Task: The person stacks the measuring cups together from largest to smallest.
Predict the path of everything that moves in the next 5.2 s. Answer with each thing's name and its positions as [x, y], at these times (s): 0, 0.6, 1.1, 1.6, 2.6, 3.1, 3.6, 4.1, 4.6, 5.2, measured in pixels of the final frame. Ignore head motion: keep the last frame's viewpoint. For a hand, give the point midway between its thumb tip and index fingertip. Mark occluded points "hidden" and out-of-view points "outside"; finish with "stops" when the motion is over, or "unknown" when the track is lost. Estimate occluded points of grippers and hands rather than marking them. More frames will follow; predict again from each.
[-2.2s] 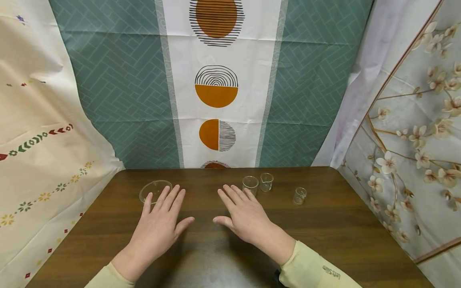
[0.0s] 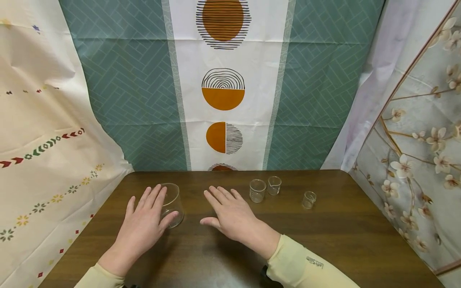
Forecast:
large clear glass beaker: [168, 206] [168, 206] [168, 206] [168, 206] [168, 206] [170, 206] [173, 206] [177, 206] [183, 206] [187, 207]
left hand: [168, 201] [166, 198] [162, 197] [161, 197] [164, 198] [166, 198] [169, 198] [173, 196] [178, 196] [183, 197]
right hand: [201, 206] [196, 205] [190, 204] [182, 204] [179, 205] [179, 207] [183, 207] [188, 206] [193, 205] [199, 206]

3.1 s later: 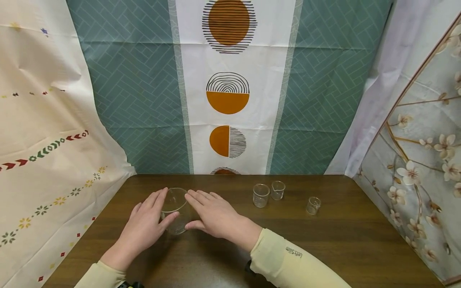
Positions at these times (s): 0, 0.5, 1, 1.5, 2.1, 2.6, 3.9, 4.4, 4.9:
large clear glass beaker: [175, 210] [178, 211] [182, 210] [188, 211] [192, 211] [197, 211] [210, 212] [214, 212] [216, 213]
left hand: [170, 201] [172, 201] [176, 200] [182, 200] [186, 200] [192, 200] [206, 200] [210, 200] [212, 201]
right hand: [183, 211] [186, 211] [191, 209] [197, 209] [202, 210] [207, 211] unknown

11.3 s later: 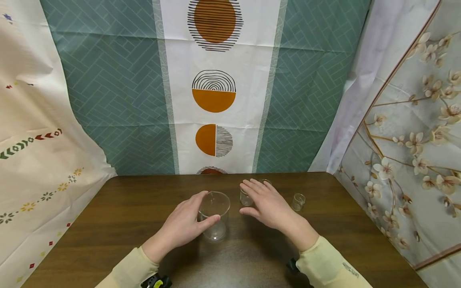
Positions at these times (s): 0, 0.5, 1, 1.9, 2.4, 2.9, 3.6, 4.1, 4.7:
right hand: [238, 198] [241, 194] [241, 192] stops

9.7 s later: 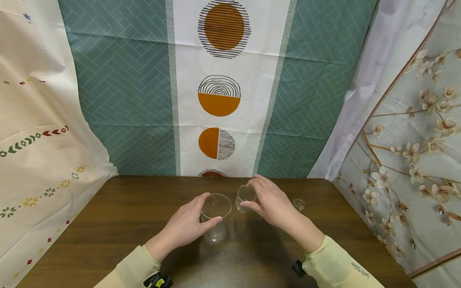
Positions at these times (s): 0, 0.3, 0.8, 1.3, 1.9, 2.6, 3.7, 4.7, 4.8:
medium clear glass beaker: [246, 198] [246, 197] [245, 195] [244, 191] [237, 187] [228, 189] [222, 197] [221, 202] [221, 202]
right hand: [243, 197] [243, 197] [243, 195] [242, 189] [234, 186] [226, 189] [219, 195] [217, 198] [216, 199]

